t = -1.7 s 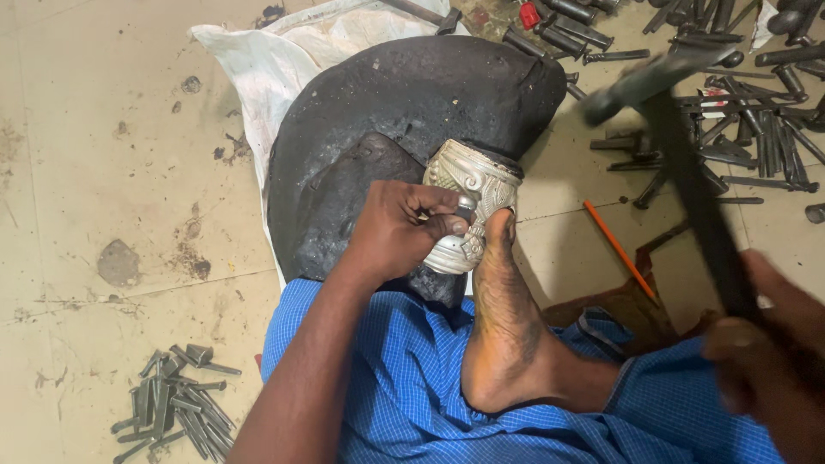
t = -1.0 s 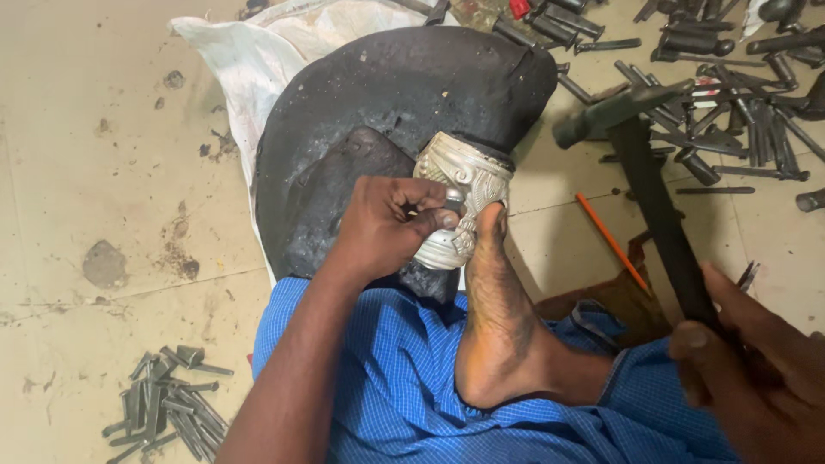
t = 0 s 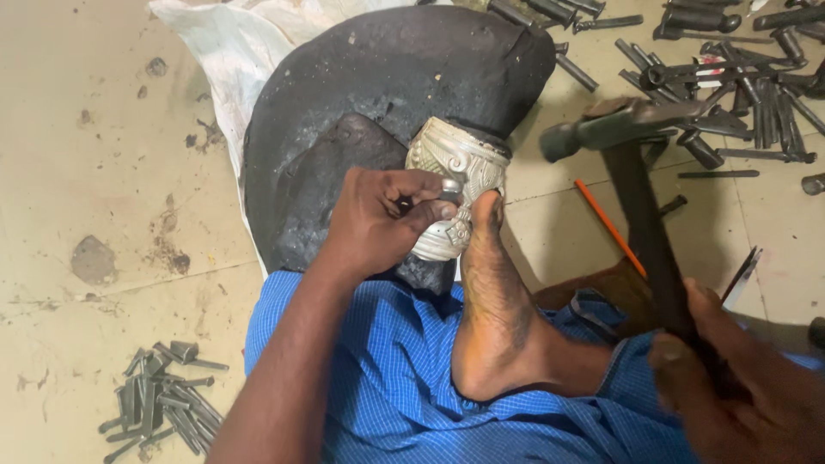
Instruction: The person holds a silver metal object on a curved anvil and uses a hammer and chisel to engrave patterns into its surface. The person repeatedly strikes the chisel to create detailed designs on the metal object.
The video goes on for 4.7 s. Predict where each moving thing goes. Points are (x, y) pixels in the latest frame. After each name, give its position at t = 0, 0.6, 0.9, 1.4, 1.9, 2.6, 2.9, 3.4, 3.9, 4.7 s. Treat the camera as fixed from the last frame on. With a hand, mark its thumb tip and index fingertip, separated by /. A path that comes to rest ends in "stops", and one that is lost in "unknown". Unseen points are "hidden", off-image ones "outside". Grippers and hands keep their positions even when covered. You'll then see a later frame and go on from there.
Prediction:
dark-handled hammer: (644, 226) (734, 194) (664, 214) (555, 244) (682, 228) (542, 107) (505, 110) (497, 103) (580, 149) (641, 95)
small steel chisel punch: (450, 192) (459, 197) (460, 197) (463, 200) (480, 205) (370, 222) (392, 233) (379, 229) (423, 161) (428, 168)
left hand: (450, 208)/(444, 187) (457, 211)/(452, 189) (456, 217)/(452, 193) (459, 216)/(463, 187) (453, 220)/(480, 195) (386, 222)/(383, 213) (409, 235)/(412, 227) (393, 232)/(393, 227) (426, 174)/(424, 165) (429, 183)/(430, 168)
right hand: (665, 350)/(689, 287) (675, 352)/(678, 314) (666, 339)/(668, 300) (606, 350)/(613, 313) (663, 327)/(684, 275) (519, 148)/(516, 119) (493, 154)/(489, 134) (488, 145)/(484, 120) (617, 218)/(614, 196) (628, 241)/(638, 167)

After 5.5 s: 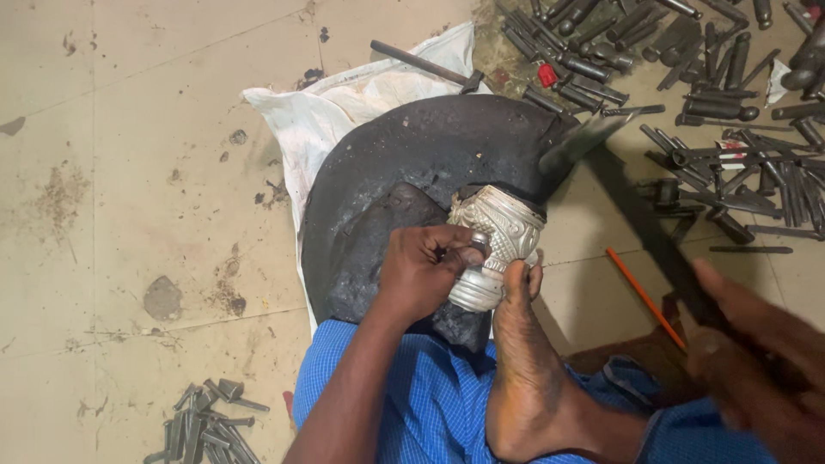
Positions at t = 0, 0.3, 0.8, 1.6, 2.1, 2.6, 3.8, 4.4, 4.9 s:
dark-handled hammer: (651, 232) (648, 235) (643, 240) (682, 246) (684, 260) (685, 273) (671, 307) (613, 262) (569, 257)
small steel chisel punch: (478, 244) (478, 244) (480, 245) (483, 244) (488, 249) (491, 252) (435, 219) (447, 232) (466, 240)
left hand: (473, 256)/(475, 240) (477, 255)/(477, 240) (477, 256)/(477, 239) (480, 258)/(477, 240) (485, 259)/(484, 243) (486, 260)/(487, 245) (444, 235)/(445, 220) (455, 248)/(455, 233) (465, 253)/(470, 234)
right hand: (700, 347)/(705, 280) (637, 356)/(629, 290) (701, 354)/(706, 288) (721, 373)/(737, 301) (656, 393)/(653, 328) (704, 410)/(726, 342) (663, 406)/(692, 357) (659, 352)/(658, 300) (631, 330)/(654, 272)

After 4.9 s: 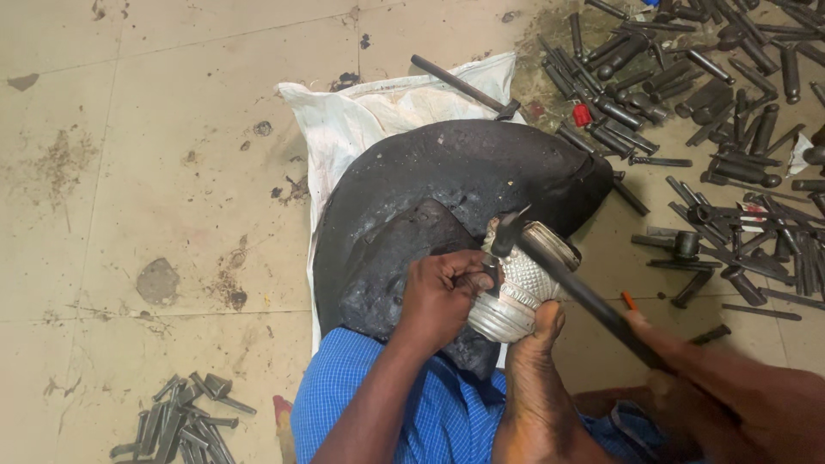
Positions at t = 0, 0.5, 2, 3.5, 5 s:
dark-handled hammer: (583, 296) (588, 304) (594, 317) (600, 332) (660, 350)
small steel chisel punch: (489, 267) (489, 267) (499, 272) (511, 286) (523, 292)
left hand: (486, 280)/(494, 262) (483, 279)/(493, 263) (493, 283)/(500, 270) (499, 292)/(511, 274) (502, 297)/(518, 282)
right hand: (640, 379)/(665, 323) (604, 353)/(629, 298) (674, 409)/(671, 344) (644, 430)/(647, 369) (675, 462)/(694, 411)

